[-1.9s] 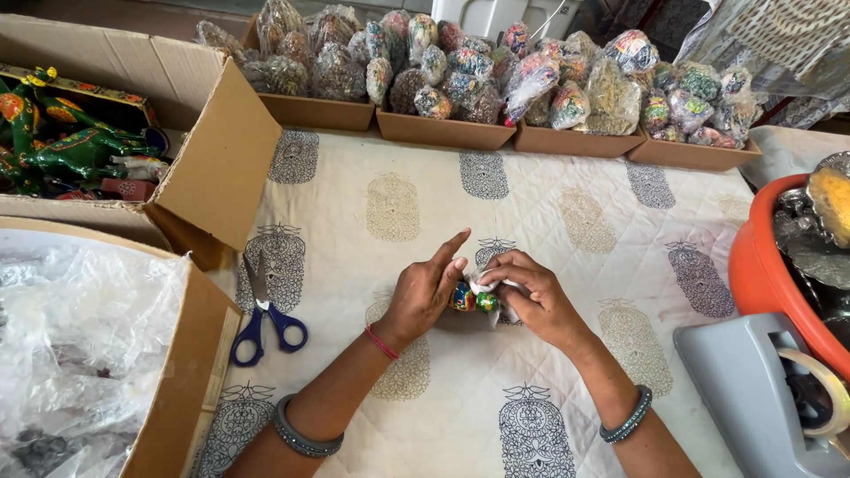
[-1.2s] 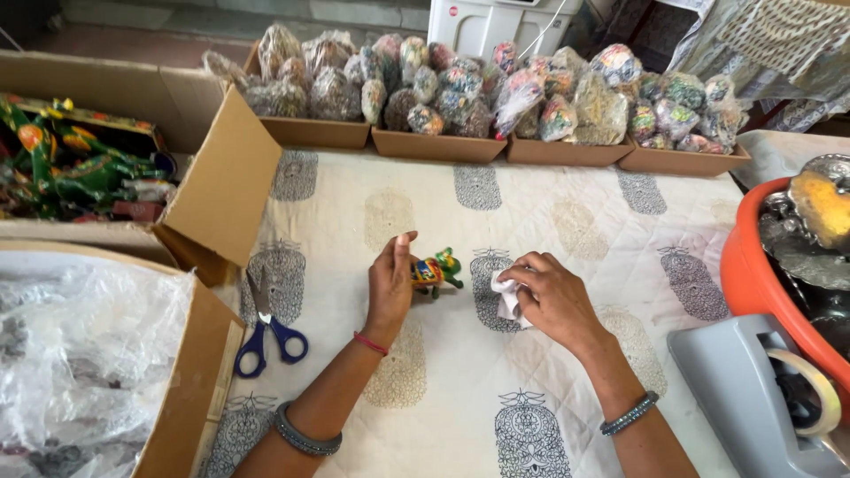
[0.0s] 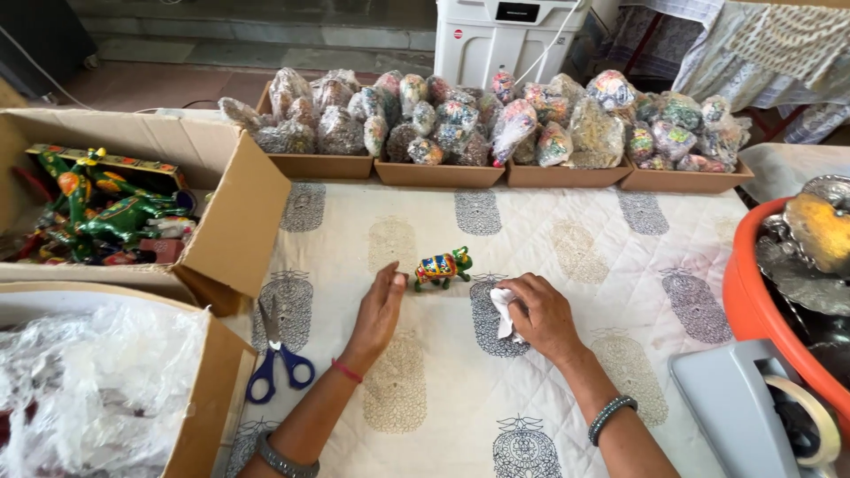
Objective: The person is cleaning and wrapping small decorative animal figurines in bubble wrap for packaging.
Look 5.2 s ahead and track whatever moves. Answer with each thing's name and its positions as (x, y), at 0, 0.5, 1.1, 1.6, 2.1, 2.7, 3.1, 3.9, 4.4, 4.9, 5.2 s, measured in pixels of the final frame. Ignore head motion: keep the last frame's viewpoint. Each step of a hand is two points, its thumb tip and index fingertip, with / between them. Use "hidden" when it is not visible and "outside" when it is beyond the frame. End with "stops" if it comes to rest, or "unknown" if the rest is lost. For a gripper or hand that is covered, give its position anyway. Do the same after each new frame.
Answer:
white wiping cloth: (506, 312) (459, 328) (289, 284) (204, 380) hidden hidden hidden hidden hidden hidden hidden
left hand: (399, 277)/(396, 263) (405, 334)/(405, 319) (415, 328)/(413, 307) (341, 373)/(336, 351) (339, 378)/(335, 357) (388, 385)/(384, 363) (405, 386)/(406, 365) (398, 378)/(398, 360) (394, 371)/(393, 355) stops
right hand: (516, 300)/(502, 288) (489, 309)/(475, 288) (308, 330)/(281, 291) (444, 411)/(432, 390) (790, 477)/(781, 459) outside outside outside outside outside outside

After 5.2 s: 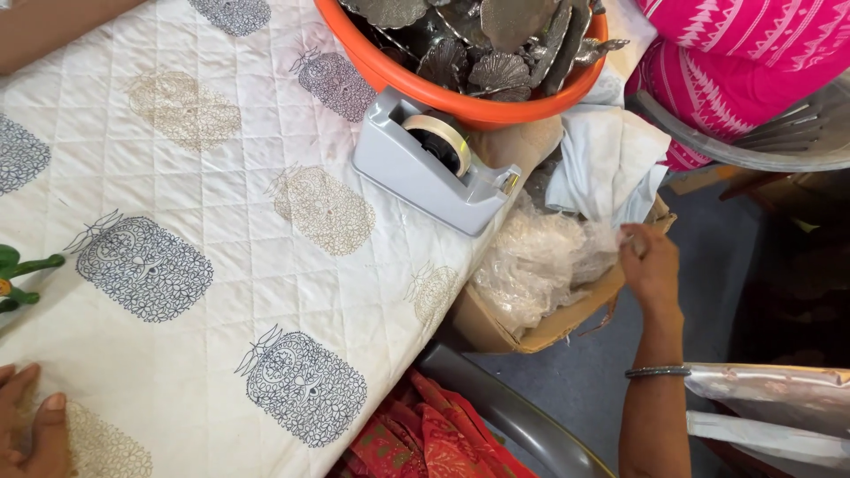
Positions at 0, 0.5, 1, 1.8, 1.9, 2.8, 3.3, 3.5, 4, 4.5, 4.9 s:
clear bubble wrap sheet: hidden hidden (573, 259) (571, 211) (583, 210) (522, 272) (532, 257) (532, 260) (563, 245) (496, 292) (488, 321)
left hand: (58, 400)/(36, 387) (60, 402)/(37, 385) (63, 407)/(40, 387) (64, 400)/(37, 378) (67, 399)/(38, 380) (68, 399)/(46, 376) (73, 397)/(49, 377) (70, 396)/(47, 376) (78, 385)/(53, 369) (454, 372)/(453, 290) (417, 363)/(444, 331)
right hand: (624, 241)/(622, 226) (589, 255)/(583, 219) (610, 269)/(598, 249) (621, 204)/(617, 203) (634, 198)/(629, 199) (518, 231)/(512, 220) (508, 297)/(508, 290) (567, 249)/(558, 240) (620, 208)/(611, 208) (455, 371)/(435, 351) (514, 292)/(517, 262)

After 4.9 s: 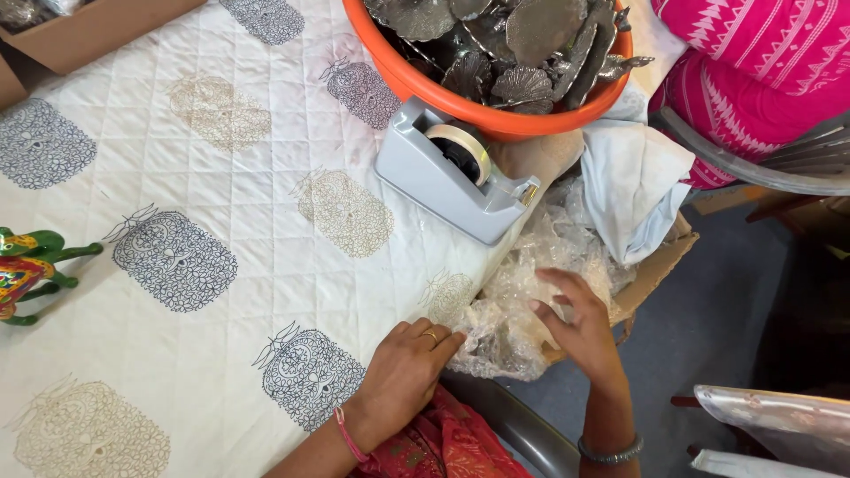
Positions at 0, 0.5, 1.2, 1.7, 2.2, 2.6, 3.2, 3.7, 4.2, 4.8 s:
clear bubble wrap sheet: (505, 329) (495, 313) (329, 357) (300, 363) (186, 367) (142, 357) (182, 366) (198, 351) (211, 338) (193, 282)
left hand: (433, 366)/(461, 336) (408, 371)/(439, 324) (180, 347)/(183, 320) (152, 337)/(154, 310) outside (236, 399)/(202, 374) (104, 345)/(33, 307) (95, 368)/(74, 340) (64, 389)/(74, 360) outside/(11, 409)
right hand: (532, 302)/(536, 272) (544, 281)/(544, 266) (536, 330)/(531, 285) (543, 267)/(545, 246) (280, 296)/(257, 282) (195, 272)/(183, 257) (210, 287)/(199, 270) (230, 271)/(216, 266) (239, 232)/(240, 230) (290, 166)/(292, 163)

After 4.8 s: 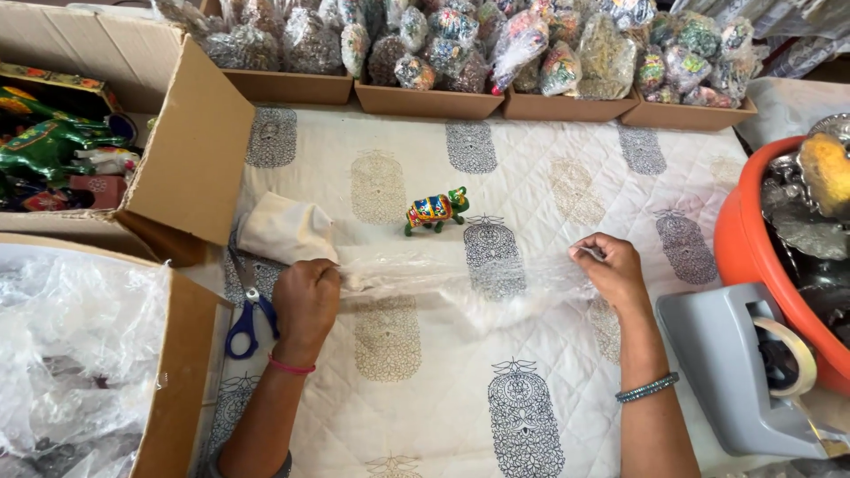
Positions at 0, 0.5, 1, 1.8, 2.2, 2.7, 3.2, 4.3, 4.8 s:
clear bubble wrap sheet: (465, 283) (454, 289) (448, 275) (458, 281) (469, 275) (479, 266) (440, 267) (424, 284) (414, 294)
small scrap of clear wrap: hidden hidden hidden hidden hidden hidden (559, 253) outside hidden
left hand: (328, 275)/(338, 276) (382, 289)/(344, 255) (350, 270)/(328, 237) (429, 302)/(409, 252) (432, 299)/(406, 250) (430, 296)/(393, 248) (432, 299)/(395, 248) (427, 309)/(396, 258) (373, 285)/(373, 256)
right hand: (569, 253)/(572, 251) (566, 260)/(575, 246) (549, 252)/(566, 220) (542, 256)/(553, 241) (594, 252)/(594, 249) (656, 240)/(668, 238) (569, 243)/(592, 206) outside outside

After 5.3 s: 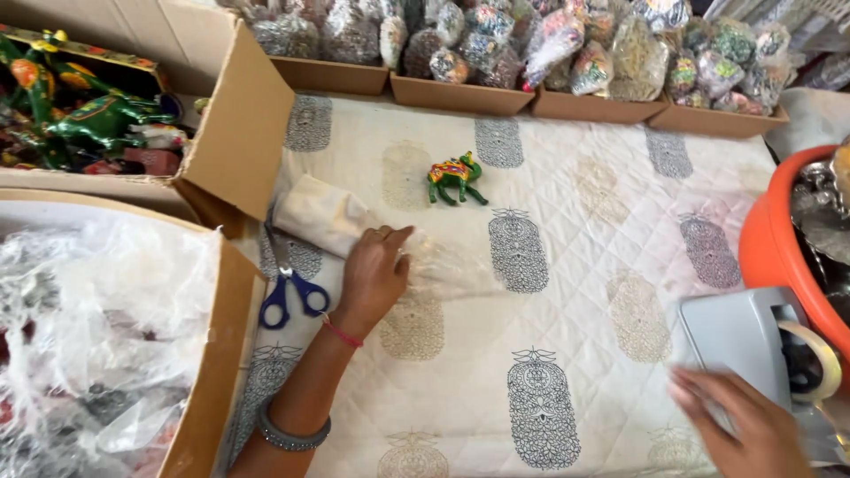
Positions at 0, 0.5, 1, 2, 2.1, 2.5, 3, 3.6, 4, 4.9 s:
clear bubble wrap sheet: (441, 270) (466, 278) (475, 267) (479, 280) (484, 284) (490, 285) (474, 263) (465, 260) (461, 274) (470, 266)
left hand: (407, 259)/(410, 226) (447, 281)/(430, 216) (421, 256)/(423, 225) (457, 276)/(449, 277) (452, 282)/(447, 284) (459, 294)/(453, 294) (417, 243)/(423, 246) (390, 235)/(389, 234) (400, 238)/(404, 236) (455, 276)/(450, 276)
right hand: (676, 393)/(683, 380) (475, 252)/(470, 253) (513, 229)/(508, 231) (487, 255)/(483, 241) (497, 251)/(492, 236) (504, 245)/(502, 231) (533, 246)/(528, 232) (535, 232)/(535, 233) (511, 250)/(495, 233) (574, 214)/(536, 204)

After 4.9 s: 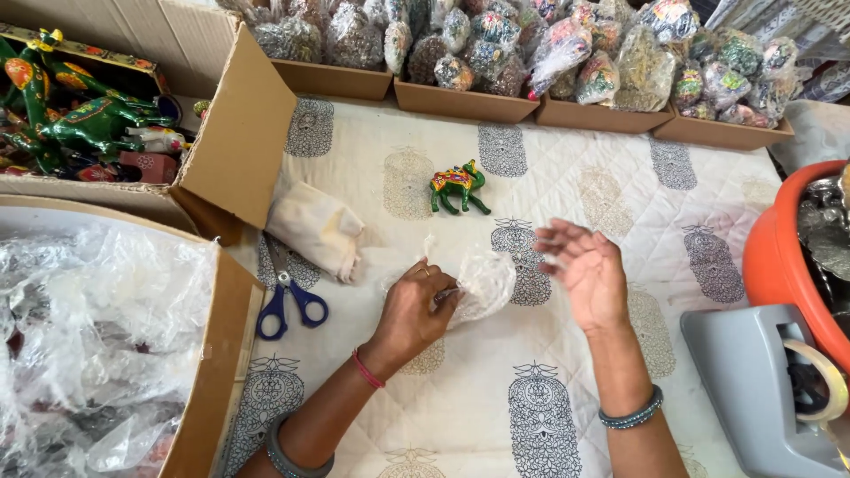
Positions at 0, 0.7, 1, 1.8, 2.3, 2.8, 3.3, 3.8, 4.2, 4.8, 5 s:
clear bubble wrap sheet: (475, 285) (482, 301) (501, 299) (459, 289) (490, 279) (502, 276) (479, 268) (469, 273) (462, 270) (463, 291) (505, 278)
left hand: (459, 295)/(454, 294) (468, 308)/(464, 313) (468, 300)/(465, 306) (419, 263)/(421, 254) (425, 287)/(410, 279) (429, 275)/(416, 247) (381, 237)/(385, 243) (363, 237)/(366, 236) (389, 233)/(341, 184) (439, 257)/(408, 170) (523, 296)/(515, 221)
right hand: (587, 240)/(549, 226) (511, 260)/(510, 265) (552, 249)/(548, 252) (504, 283)/(504, 272) (570, 239)/(566, 234) (597, 234)/(589, 237) (582, 235)/(572, 241) (561, 254)/(551, 232) (531, 283)/(532, 236) (529, 282)/(520, 249) (514, 292)/(514, 248)

